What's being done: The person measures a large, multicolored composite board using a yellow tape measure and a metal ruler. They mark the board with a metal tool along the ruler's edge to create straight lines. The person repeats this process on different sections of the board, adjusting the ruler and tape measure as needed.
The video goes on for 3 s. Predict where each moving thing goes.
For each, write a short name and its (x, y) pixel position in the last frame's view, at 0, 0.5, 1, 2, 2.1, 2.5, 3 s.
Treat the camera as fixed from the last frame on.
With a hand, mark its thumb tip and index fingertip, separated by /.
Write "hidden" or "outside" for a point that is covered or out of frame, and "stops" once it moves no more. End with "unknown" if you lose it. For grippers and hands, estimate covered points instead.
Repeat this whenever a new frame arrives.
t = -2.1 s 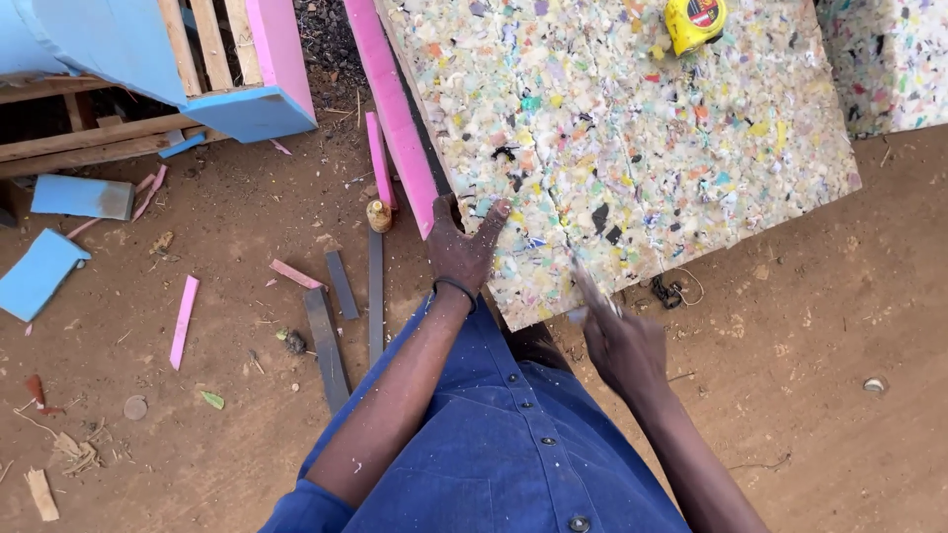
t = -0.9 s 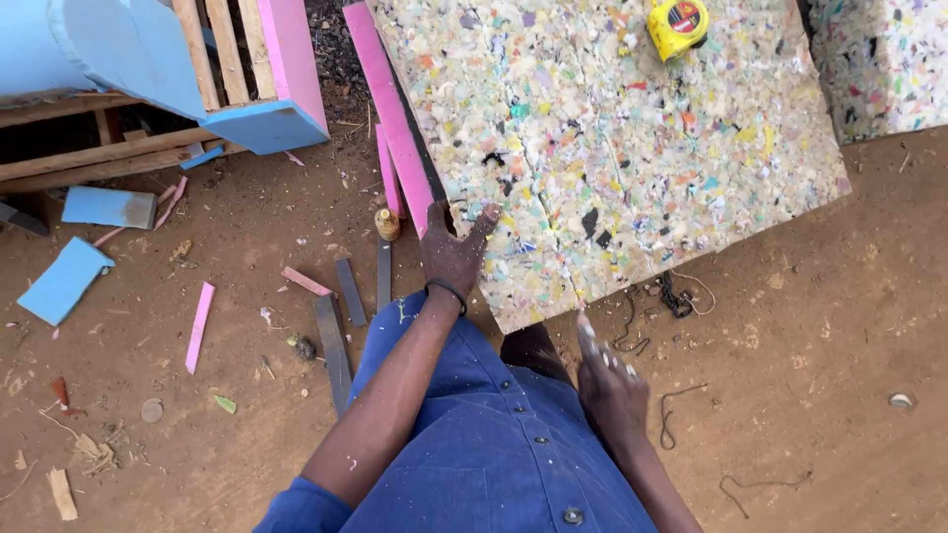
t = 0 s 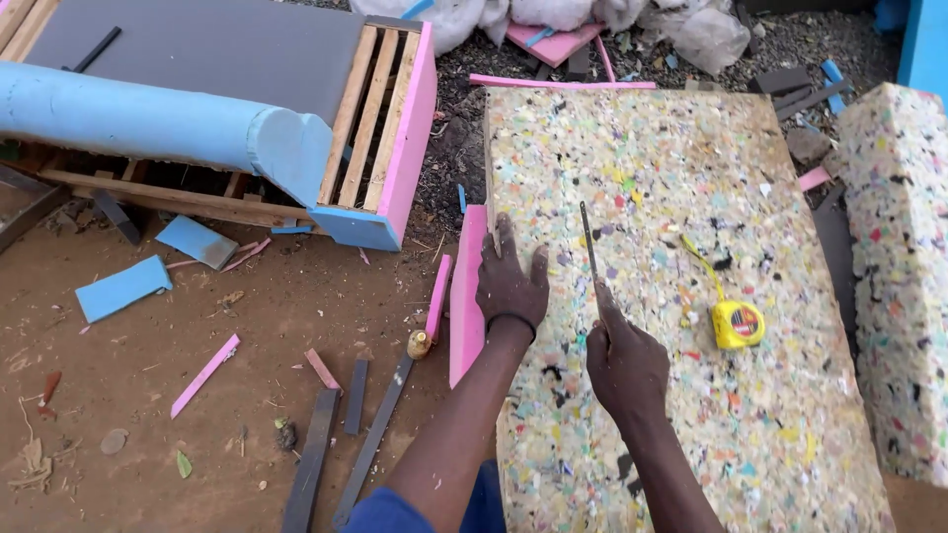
thin metal saw blade: (591, 255) (557, 124) (559, 142) (703, 448) (729, 504) (760, 435) (789, 356)
right hand: (600, 326)/(594, 289) (560, 171)/(559, 154) (554, 167)/(555, 150) unknown

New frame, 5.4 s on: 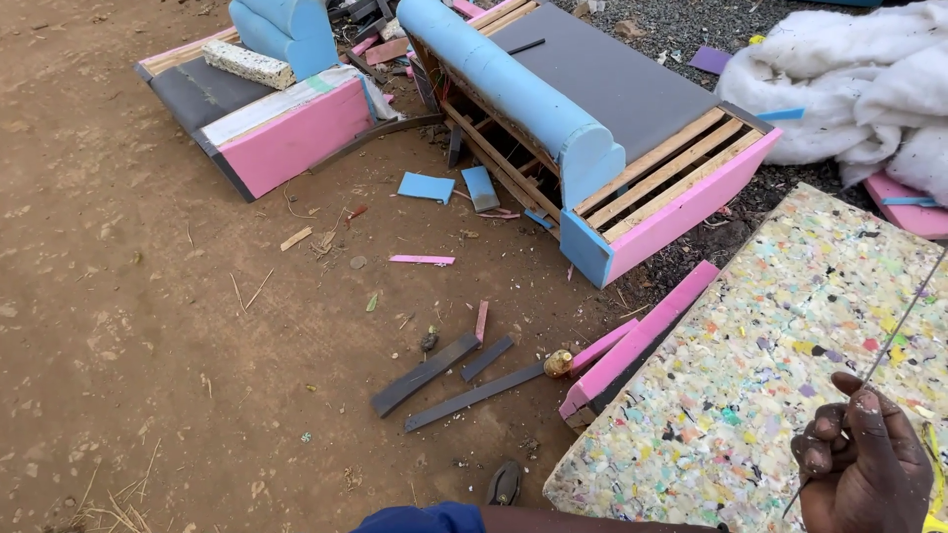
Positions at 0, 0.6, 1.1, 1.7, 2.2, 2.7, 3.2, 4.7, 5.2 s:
yellow tape measure: outside outside outside outside outside outside outside outside (881, 473)
thin metal saw blade: (886, 348) (883, 374) outside outside outside outside outside outside outside
right hand: (862, 395)/(845, 385) (869, 406)/(855, 403) (855, 407)/(842, 396) outside outside outside outside outside outside

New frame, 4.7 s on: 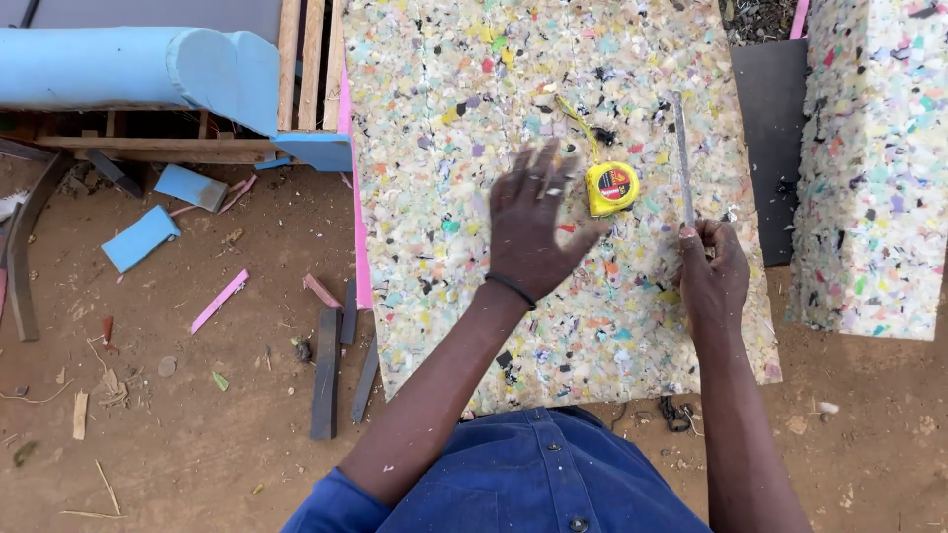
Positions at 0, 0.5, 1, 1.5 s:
yellow tape measure: (612, 187) (580, 153) (545, 124) (554, 121)
left hand: (604, 229)/(571, 155) (606, 150)/(576, 121) (568, 120)/(545, 96) (568, 117)/(549, 97)

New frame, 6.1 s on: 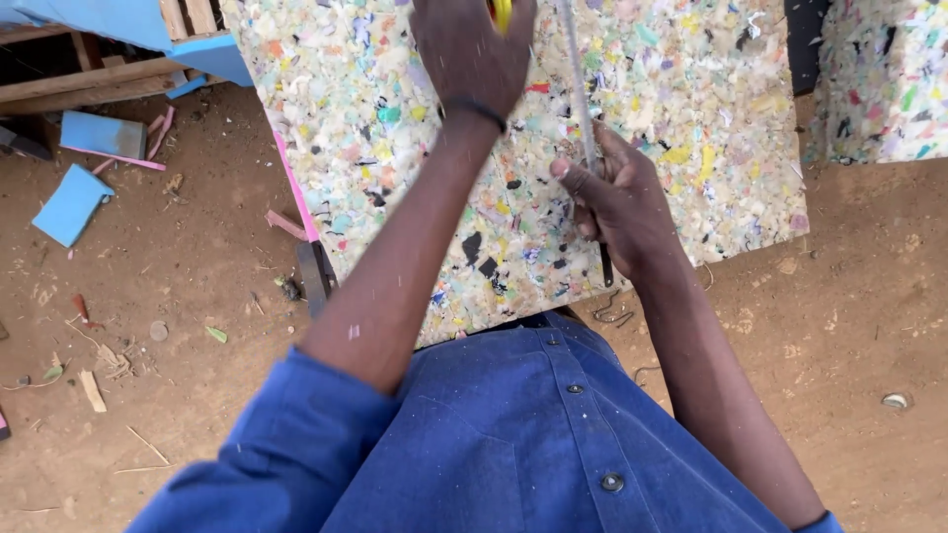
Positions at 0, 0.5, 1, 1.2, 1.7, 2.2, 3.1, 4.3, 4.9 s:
large multicolored foam board: (511, 52) (511, 52) (511, 52) (511, 52) (511, 52) (511, 52) (511, 52) (511, 52) outside
yellow tape measure: (499, 12) (508, 163) (455, 191) (448, 198) (417, 258) (442, 242) (448, 233) (273, 148) (280, 168)
thin metal saw blade: (582, 111) (581, 188) (762, 58) (725, 28) outside (717, 22) outside hidden hidden
long multicolored foam block: (892, 59) (892, 59) (892, 59) (892, 59) (892, 59) (892, 59) outside (936, 42) outside
left hand: (534, 8)/outside (531, 169)/(524, 125) (488, 183)/(470, 154) (473, 173)/(454, 152) (429, 231)/(428, 218) (464, 204)/(426, 178) (471, 207)/(423, 186) (257, 67)/(254, 80) (304, 87)/(289, 132)
right hand: (556, 164)/(585, 129) (577, 252)/(574, 270) (747, 141)/(734, 125) (740, 117)/(718, 113) (758, 69)/(784, 54) (708, 90)/(730, 72) outside outside outside

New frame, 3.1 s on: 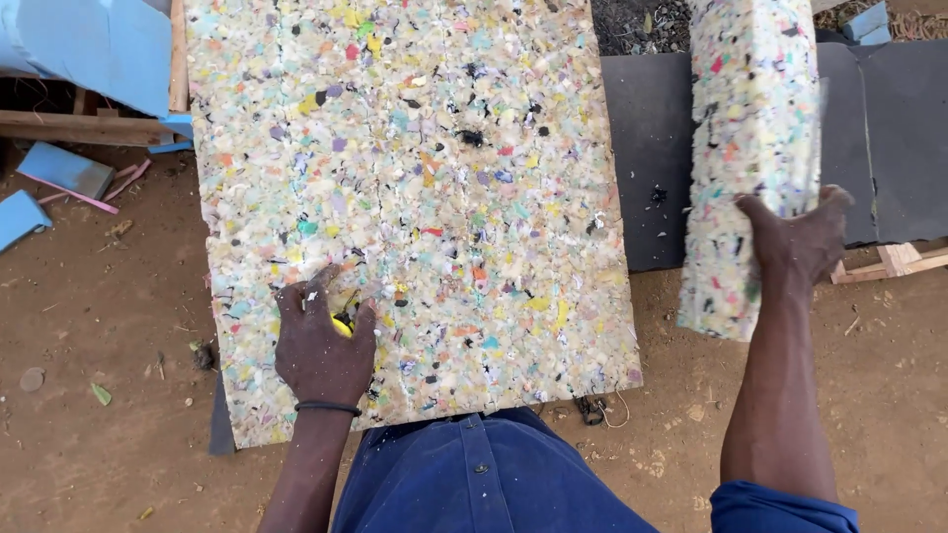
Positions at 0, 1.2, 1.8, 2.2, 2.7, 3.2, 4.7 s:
large multicolored foam board: (403, 163) (403, 163) (401, 143) (400, 134) (389, 62) (461, 66) (393, 133)
yellow tape measure: (341, 324) (202, 221) (203, 238) (192, 239) (184, 148) hidden (329, 270)
thin metal saw blade: (819, 155) hidden hidden (639, 27) outside outside (402, 207)
long multicolored foam block: (755, 141) (716, 254) (781, 164) stops
left hand: (368, 305)/(329, 279) (208, 157)/(207, 164) (246, 180)/(225, 210) (237, 194)/(239, 204) (235, 140)/(206, 125) (182, 56)/(172, 38) (344, 227)/(376, 213)
right hand: (734, 192)/(825, 195) (716, 130)/(732, 133) (581, 87)/(581, 101) (606, 84)/(612, 107) (619, 31)/(608, 50) outside (431, 274)/(417, 282)

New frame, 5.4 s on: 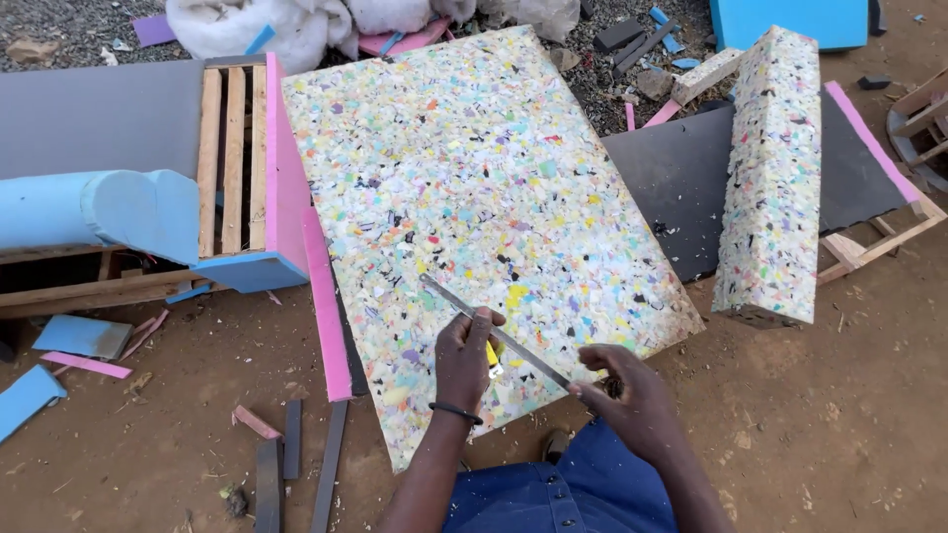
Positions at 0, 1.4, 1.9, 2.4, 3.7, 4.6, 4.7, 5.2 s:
yellow tape measure: (490, 357) (581, 369) (556, 369) (528, 368) (535, 377) (542, 390) stops
thin metal saw blade: (501, 336) (609, 293) (655, 278) (697, 263) (655, 373) (630, 326) (638, 345) (631, 327)
left hand: (485, 311)/(504, 323) (595, 372)/(579, 333) (560, 359)/(561, 343) (543, 364)/(542, 361) (547, 370)/(549, 371) (535, 345)/(533, 340) stops
right hand: (570, 388)/(578, 357) (601, 350)/(606, 344) (660, 315)/(650, 309) (686, 305)/(685, 296) (673, 410)/(678, 410) (644, 363)/(648, 364) (651, 379)/(655, 380) (642, 361)/(643, 364)

